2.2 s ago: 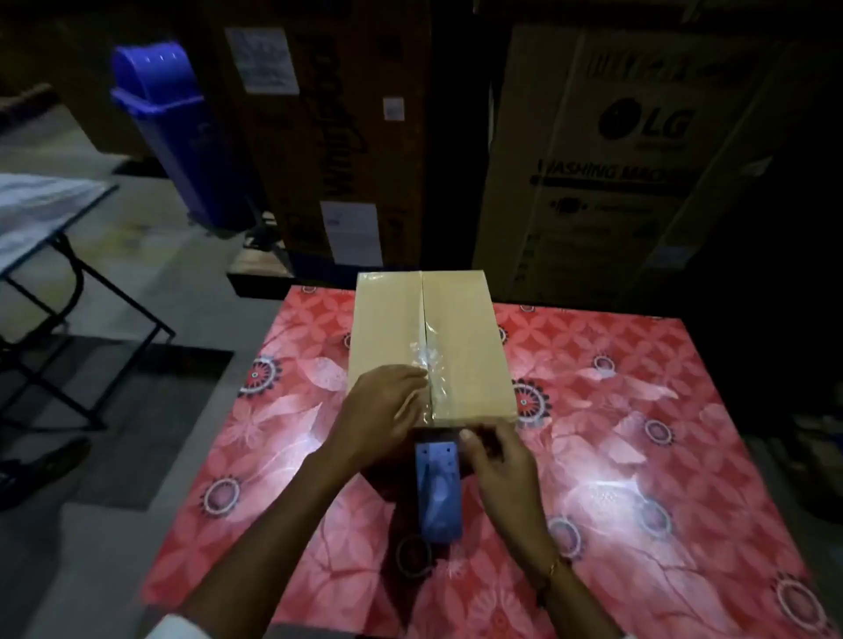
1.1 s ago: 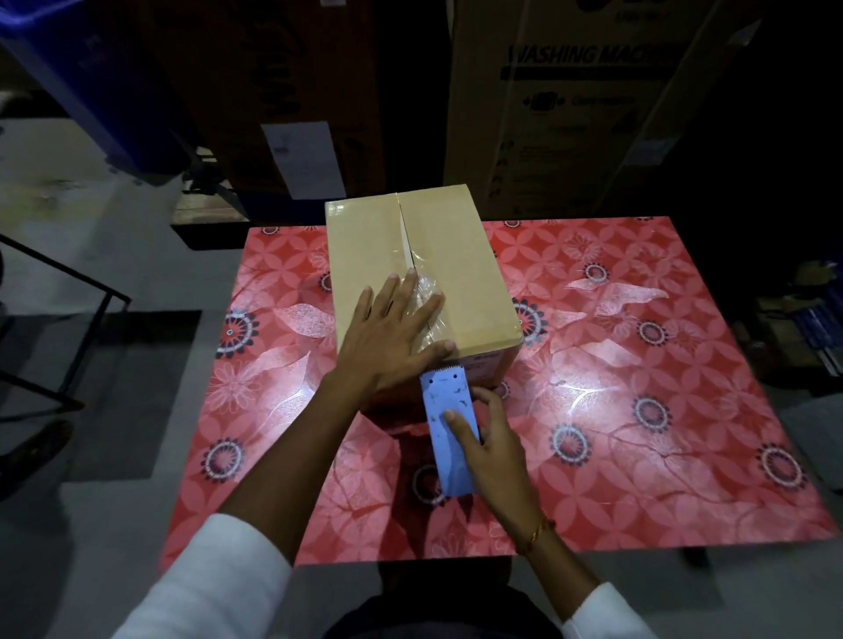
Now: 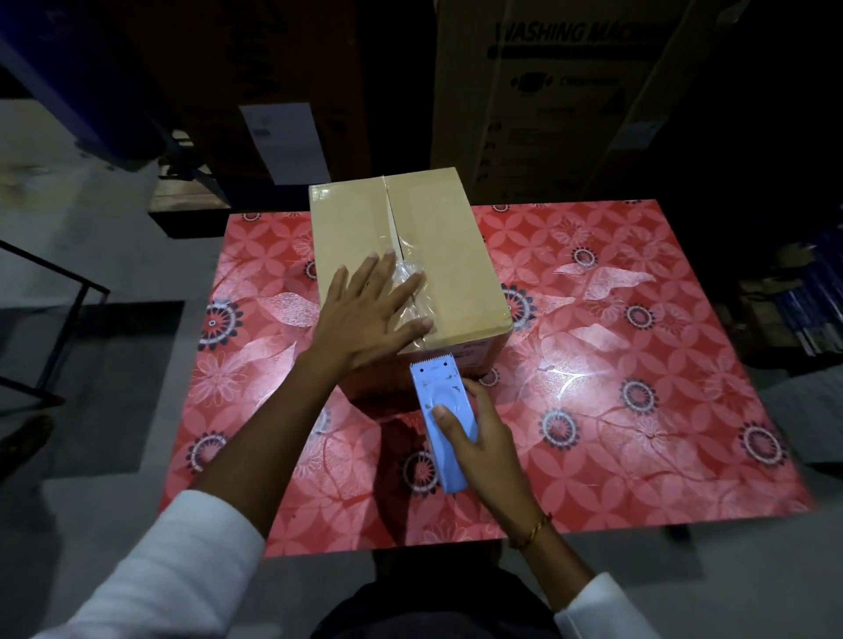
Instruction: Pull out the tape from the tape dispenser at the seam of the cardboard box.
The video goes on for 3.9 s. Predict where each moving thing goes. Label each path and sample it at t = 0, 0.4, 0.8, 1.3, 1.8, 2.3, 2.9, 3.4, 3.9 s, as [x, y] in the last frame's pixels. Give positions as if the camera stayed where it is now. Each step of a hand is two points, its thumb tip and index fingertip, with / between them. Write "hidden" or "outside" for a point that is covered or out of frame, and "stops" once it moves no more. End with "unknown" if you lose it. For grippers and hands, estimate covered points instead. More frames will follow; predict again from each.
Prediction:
blue tape dispenser with clear tape roll: [444, 420] [446, 425] [443, 422] [464, 459] [483, 447] [518, 364] [464, 265] [472, 268] [472, 268]
left hand: [425, 317]/[418, 269] [430, 320]/[418, 268] [430, 320]/[418, 269] [428, 319]/[416, 269] [427, 352]/[425, 303] [434, 355]/[423, 293] [431, 358]/[384, 287] [430, 353]/[382, 291] [422, 350]/[379, 293]
right hand: [440, 412]/[450, 385] [438, 414]/[451, 388] [434, 404]/[447, 389] [456, 432]/[462, 436] [493, 412]/[480, 399] [544, 319]/[501, 338] [459, 215]/[446, 243] [532, 311]/[526, 294] [427, 352]/[510, 293]

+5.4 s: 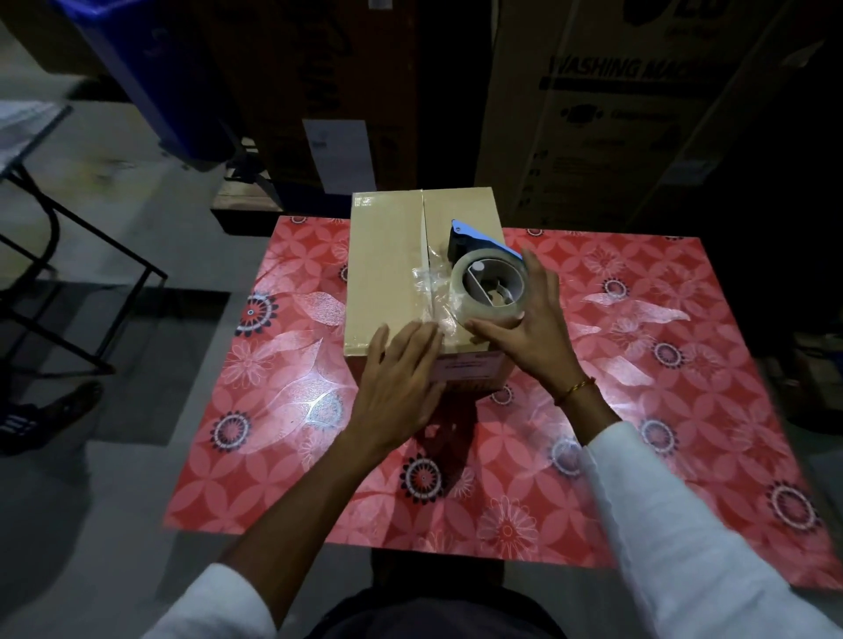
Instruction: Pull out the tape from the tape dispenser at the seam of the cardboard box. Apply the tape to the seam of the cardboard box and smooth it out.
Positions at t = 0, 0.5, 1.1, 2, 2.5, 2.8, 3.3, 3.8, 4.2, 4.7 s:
blue tape dispenser with clear tape roll: [489, 275] [498, 269] [486, 271] [483, 279] [488, 300] [503, 309] [508, 315] [496, 350] [492, 354] [492, 337]
left hand: [441, 380]/[434, 330] [454, 359]/[436, 285] [447, 358]/[426, 299] [428, 305]/[423, 293] [427, 256]/[449, 273] [442, 242]/[466, 273] [481, 274]/[481, 289] [454, 293]/[448, 309] [466, 309]/[458, 276] [451, 270]/[444, 269]
right hand: [467, 324]/[523, 248] [476, 308]/[531, 245] [465, 315]/[521, 248] [494, 265]/[500, 266] [502, 290]/[504, 286] [518, 317]/[514, 274] [523, 335]/[512, 284] [493, 340]/[490, 339] [492, 347]/[483, 353] [490, 319]/[475, 315]

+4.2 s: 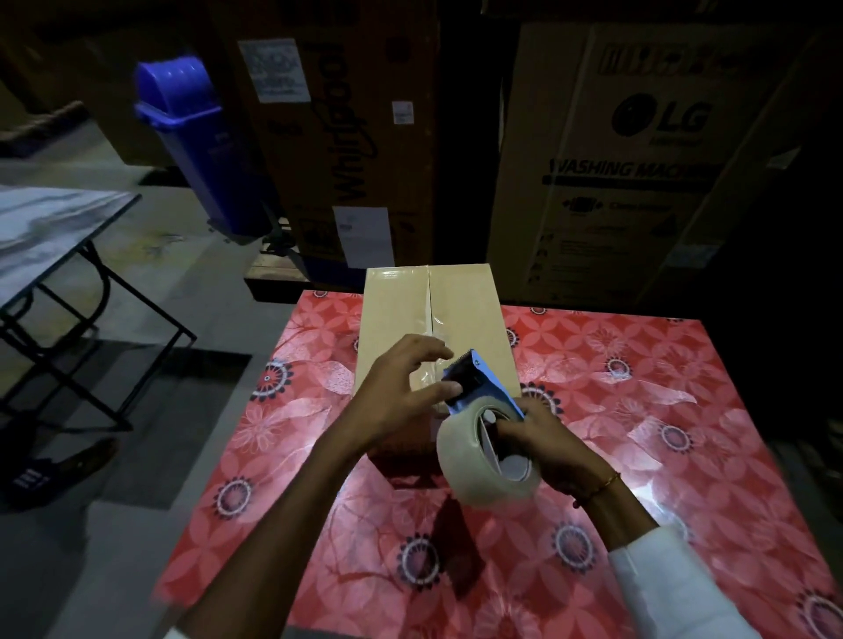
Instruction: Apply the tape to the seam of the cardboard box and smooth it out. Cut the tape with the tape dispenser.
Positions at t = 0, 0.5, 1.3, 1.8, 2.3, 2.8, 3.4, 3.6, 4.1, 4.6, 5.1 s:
blue tape dispenser with clear tape roll: [483, 432] [485, 415] [512, 412] [489, 400] [477, 415] [469, 402] [475, 364] [475, 365] [475, 357] stops
left hand: [459, 387]/[454, 356] [448, 351]/[441, 349] [449, 330]/[443, 335] [437, 320]/[427, 324] [422, 324]/[418, 328] [409, 314]/[404, 317] [399, 311]/[397, 317] [402, 314]/[397, 322] [404, 309]/[396, 315] [406, 308]/[398, 315] [384, 318]/[383, 334]
right hand: [483, 425]/[475, 431] [483, 397]/[470, 392] [505, 411]/[483, 393] [493, 399]/[476, 381] [473, 413]/[453, 391] [478, 406]/[460, 379] [495, 368]/[474, 363] [492, 364]/[483, 361] [454, 293]/[448, 291] [423, 314]/[418, 319] [423, 314]/[421, 316]

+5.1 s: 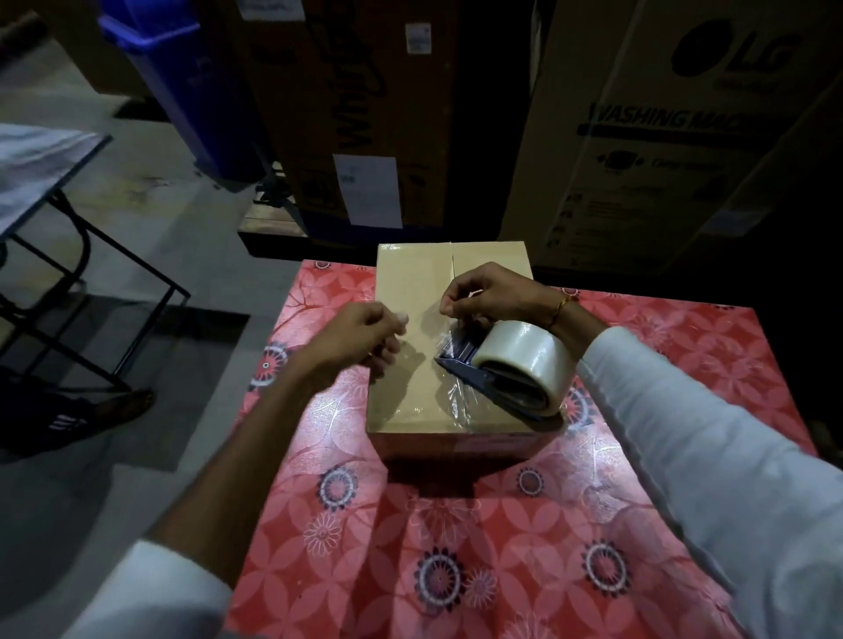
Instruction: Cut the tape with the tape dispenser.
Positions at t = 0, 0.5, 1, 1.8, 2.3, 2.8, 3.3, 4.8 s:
left hand: [404, 317]/[401, 335] [428, 339]/[418, 335] [415, 345]/[413, 333] [428, 344]/[419, 332] [431, 322]/[428, 330] [432, 340]/[426, 328] [426, 342]/[420, 327] [447, 331]/[438, 342]

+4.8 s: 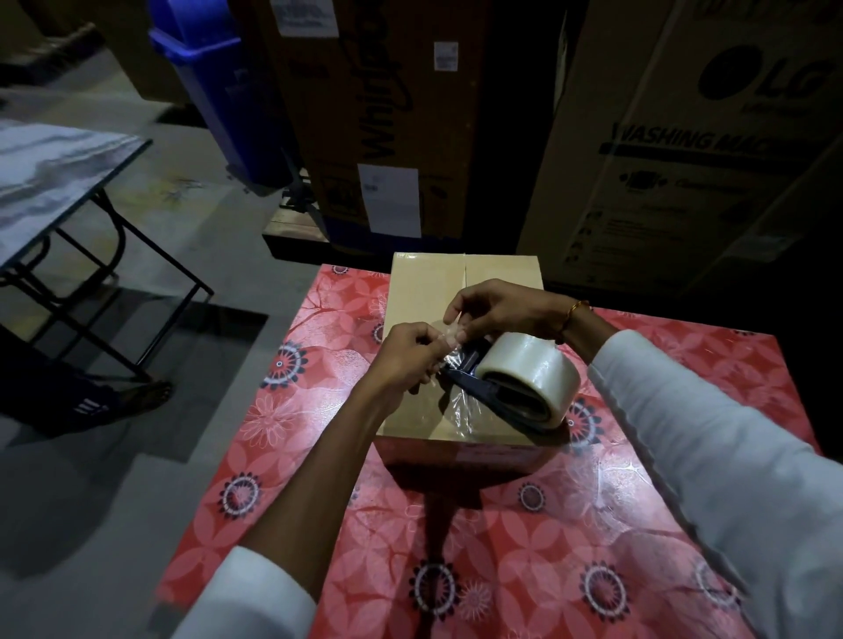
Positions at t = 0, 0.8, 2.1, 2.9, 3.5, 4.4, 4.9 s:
blue tape dispenser with clear tape roll: [518, 379] [518, 379] [512, 380] [489, 418] [484, 436] [473, 452] [496, 467]
left hand: [454, 340]/[446, 350] [452, 337]/[455, 350] [446, 339]/[446, 349] [443, 334]/[446, 342] [426, 327]/[447, 388] [439, 379]/[440, 378] [450, 364]/[449, 372]
right hand: [461, 336]/[448, 324] [466, 329]/[454, 318] [526, 375]/[521, 375] [500, 400]/[501, 400] [495, 422]/[491, 400] [486, 434]/[474, 425] [503, 444]/[483, 421]

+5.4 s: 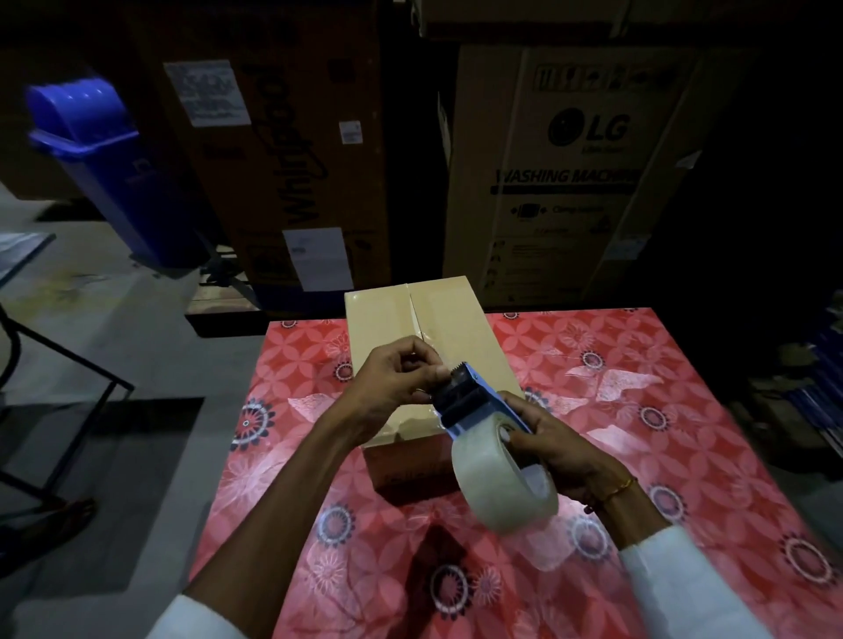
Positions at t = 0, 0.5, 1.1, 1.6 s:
blue tape dispenser with clear tape roll: [494, 451] [544, 442] [676, 469] [696, 478]
left hand: [446, 373]/[438, 368] [501, 370]/[507, 377] [663, 419]/[660, 418] [682, 438]/[684, 429]
right hand: [490, 424]/[466, 398] [553, 435]/[549, 416] [678, 457]/[682, 457] [691, 467]/[702, 468]

